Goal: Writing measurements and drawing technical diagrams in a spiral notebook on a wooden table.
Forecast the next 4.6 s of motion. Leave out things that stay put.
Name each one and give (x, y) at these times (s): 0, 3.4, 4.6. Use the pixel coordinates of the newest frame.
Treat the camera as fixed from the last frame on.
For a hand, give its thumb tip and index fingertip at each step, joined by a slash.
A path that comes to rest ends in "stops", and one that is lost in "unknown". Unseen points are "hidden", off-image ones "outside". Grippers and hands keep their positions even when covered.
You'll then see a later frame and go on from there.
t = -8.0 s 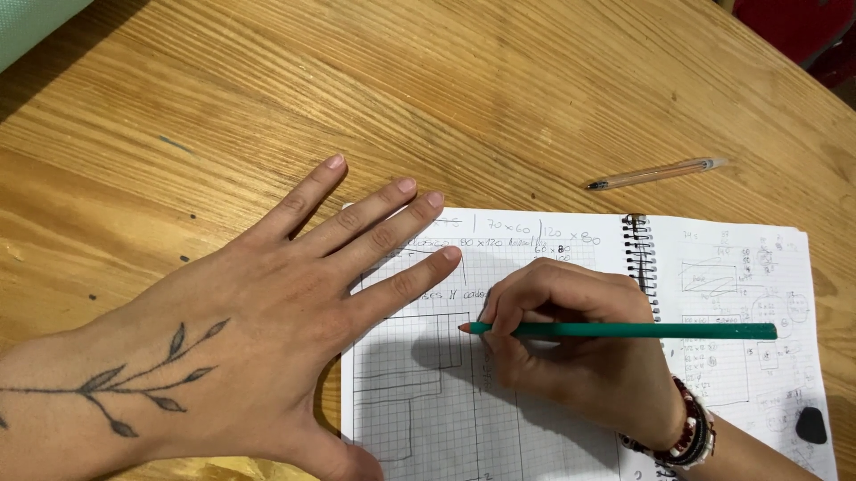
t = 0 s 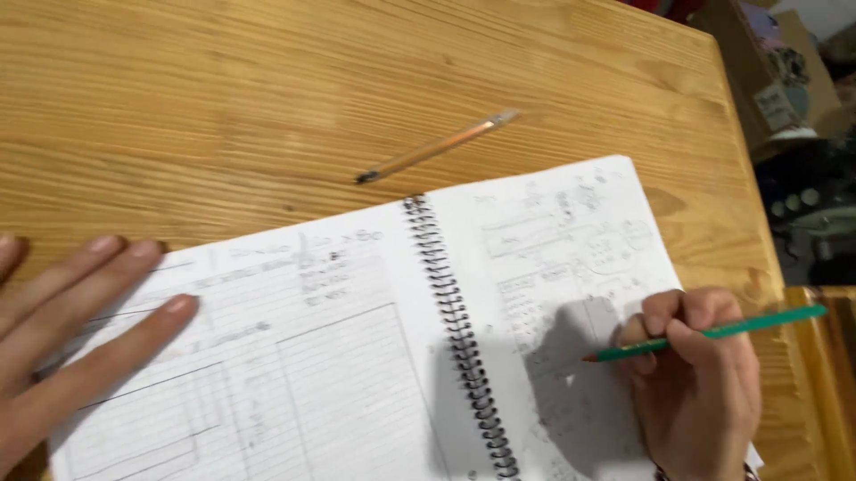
green pencil: (705, 334) (708, 344) (332, 379)
left hand: outside/(180, 301) outside/(188, 307) outside/(116, 309)
right hand: (667, 332)/(693, 330) (673, 332)/(696, 331) (224, 422)/(247, 419)

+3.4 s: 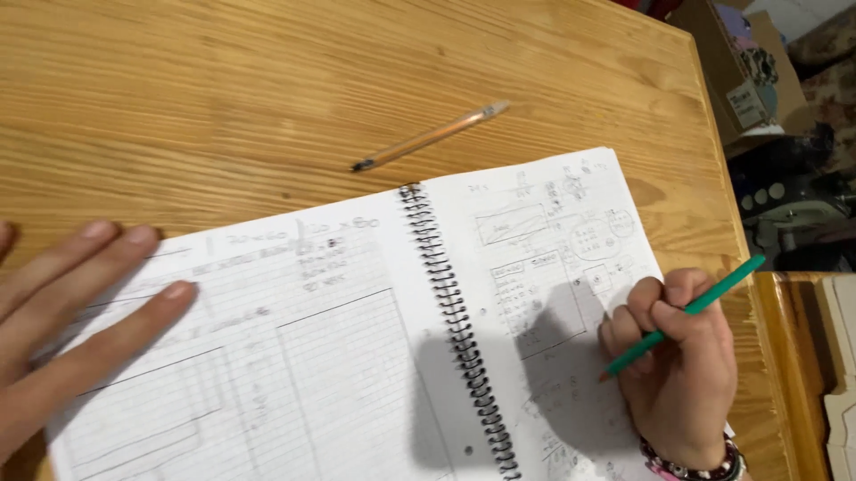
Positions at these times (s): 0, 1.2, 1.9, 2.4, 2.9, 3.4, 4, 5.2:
green pencil: (683, 317) (335, 353) (347, 366) (360, 346) (355, 347) (352, 348) (346, 355) (332, 365)
left hand: outside/(181, 289) outside/(109, 289) outside/(116, 291) outside/(123, 290) outside/(123, 288) outside/(119, 290) outside/(115, 289) outside/(111, 288)
right hand: (652, 307)/(672, 305) (225, 400)/(248, 396) (255, 371)/(260, 367) (270, 363)/(274, 361) (261, 368)/(269, 367) (258, 370)/(270, 366) (247, 381)/(258, 384) (228, 405)/(245, 405)

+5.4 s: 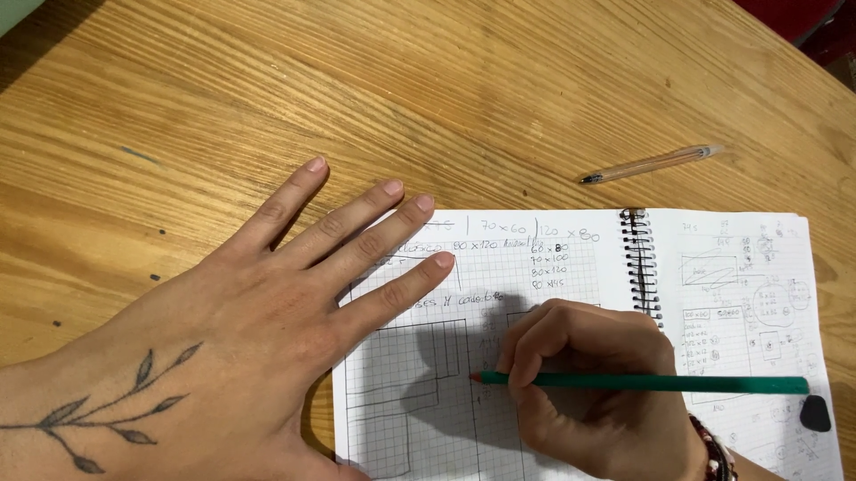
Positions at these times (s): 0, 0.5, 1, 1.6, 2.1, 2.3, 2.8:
green pencil: (639, 382) (638, 387) (631, 383) (626, 381) (625, 372) (650, 345) outside
left hand: outside/(452, 260) outside/(450, 259) outside/(456, 260) outside/(458, 260) outside/(455, 263) outside/(458, 266) outside/(480, 278)
right hand: (507, 388)/(522, 393) (504, 391)/(518, 399) (498, 393)/(510, 398) (497, 393)/(510, 397) (499, 374)/(512, 385) (535, 358)/(551, 356) outside

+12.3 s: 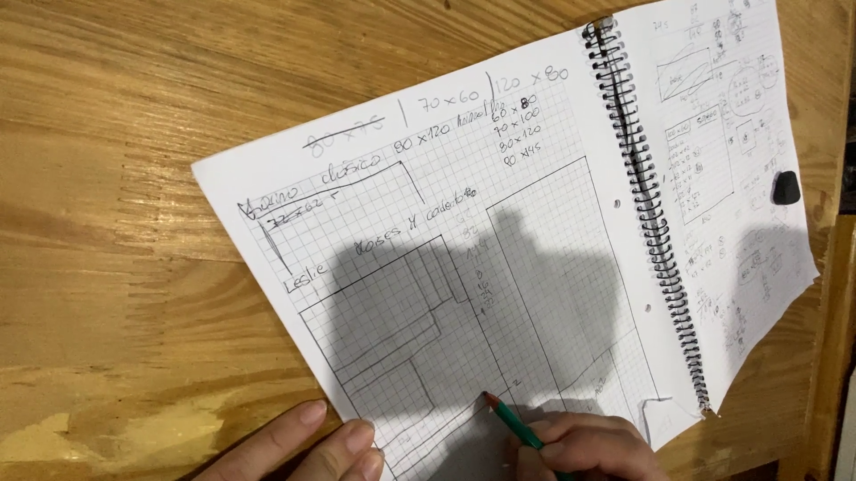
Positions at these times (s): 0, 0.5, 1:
green pencil: (542, 450) (603, 462) hidden
right hand: (543, 473)/(552, 457) outside/(631, 480) (603, 434)/(623, 443)

